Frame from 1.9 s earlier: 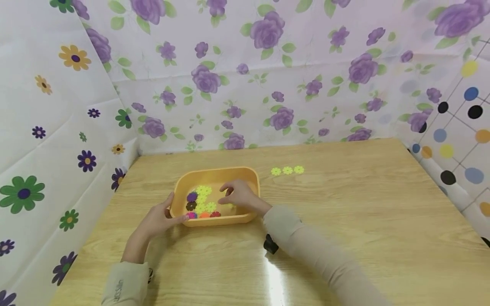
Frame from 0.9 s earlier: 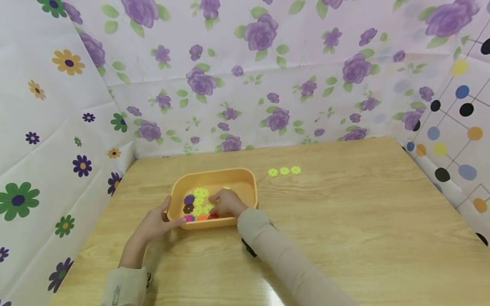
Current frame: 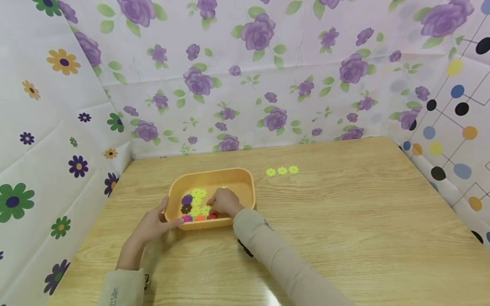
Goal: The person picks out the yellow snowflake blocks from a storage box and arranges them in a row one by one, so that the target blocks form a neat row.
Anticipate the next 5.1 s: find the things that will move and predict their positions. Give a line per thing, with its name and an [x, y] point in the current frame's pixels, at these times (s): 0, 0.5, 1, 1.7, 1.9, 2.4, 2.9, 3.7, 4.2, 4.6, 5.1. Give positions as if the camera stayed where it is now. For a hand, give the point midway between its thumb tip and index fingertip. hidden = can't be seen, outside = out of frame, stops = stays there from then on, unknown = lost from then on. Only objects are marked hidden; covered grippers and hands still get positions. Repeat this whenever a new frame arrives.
yellow snowflake block: [205, 211] [207, 211] [207, 211] [204, 210] [204, 208] [210, 203] [222, 195] [246, 186] [268, 176] [284, 168] [298, 164]
right hand: [206, 207] [207, 206] [209, 207] [205, 205] [205, 204] [210, 197] [223, 191] [246, 181] [268, 172] [284, 164] [297, 160]

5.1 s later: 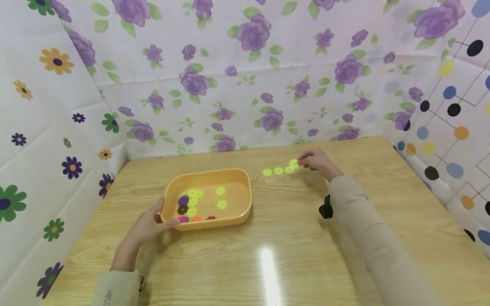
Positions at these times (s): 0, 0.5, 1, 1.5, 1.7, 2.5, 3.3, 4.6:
right hand: [294, 161] [301, 164] [305, 162] [287, 160] [275, 164] [237, 179] [219, 193] [221, 201]

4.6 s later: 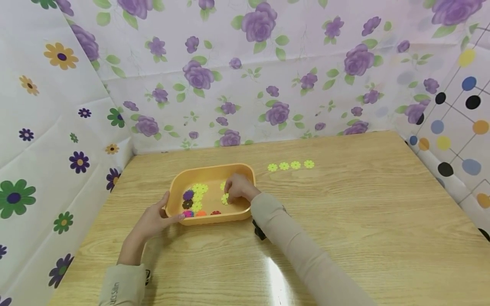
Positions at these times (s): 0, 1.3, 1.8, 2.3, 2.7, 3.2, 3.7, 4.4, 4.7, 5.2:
yellow snowflake block: [225, 199] [231, 187] [249, 177] [275, 169] [295, 161] [310, 159] [320, 161] stops
right hand: [226, 197] [229, 182] [247, 173] [273, 165] [292, 158] [307, 155] [317, 158] [308, 154] [293, 156] [270, 162]

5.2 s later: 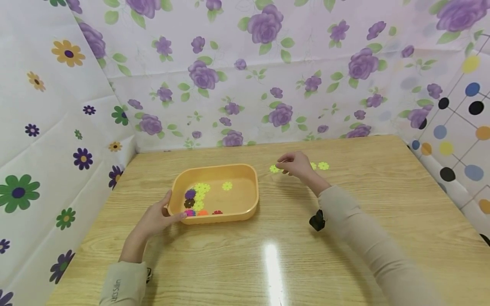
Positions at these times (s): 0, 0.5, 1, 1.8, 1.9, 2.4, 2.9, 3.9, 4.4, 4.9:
yellow snowflake block: [227, 186] [227, 186] [227, 186] [227, 186] [227, 186] [226, 194] [226, 195] [223, 191] [230, 186] [242, 179]
right hand: [273, 163] [248, 167] [228, 177] [225, 184] [225, 185] [225, 191] [227, 194] [223, 186] [230, 181] [241, 175]

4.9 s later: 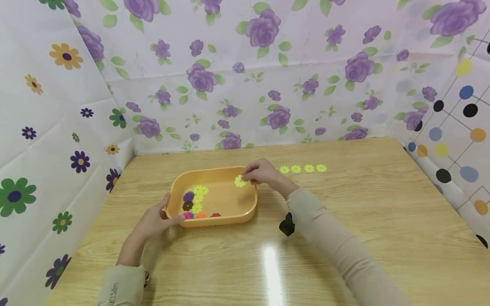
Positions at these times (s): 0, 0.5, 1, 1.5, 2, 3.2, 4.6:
yellow snowflake block: [240, 181] [262, 172] [287, 165] [309, 159] [324, 160] hidden [334, 167]
right hand: [239, 177] [261, 168] [285, 162] [308, 155] [323, 157] [309, 160] [229, 182]

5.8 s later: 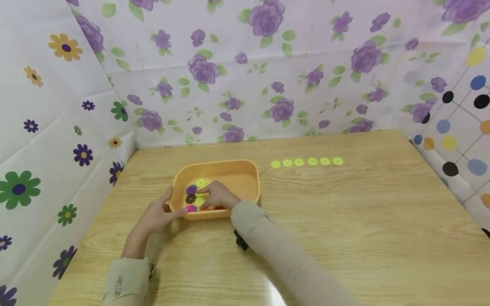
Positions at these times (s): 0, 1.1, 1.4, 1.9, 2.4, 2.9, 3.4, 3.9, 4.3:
yellow snowflake block: [200, 201] [206, 201] [205, 202] [210, 196] [219, 188] [240, 179] [269, 170] [300, 161] [321, 156]
right hand: [197, 199] [207, 199] [204, 196] [208, 189] [217, 182] [238, 173] [266, 164] [296, 156] [318, 151]

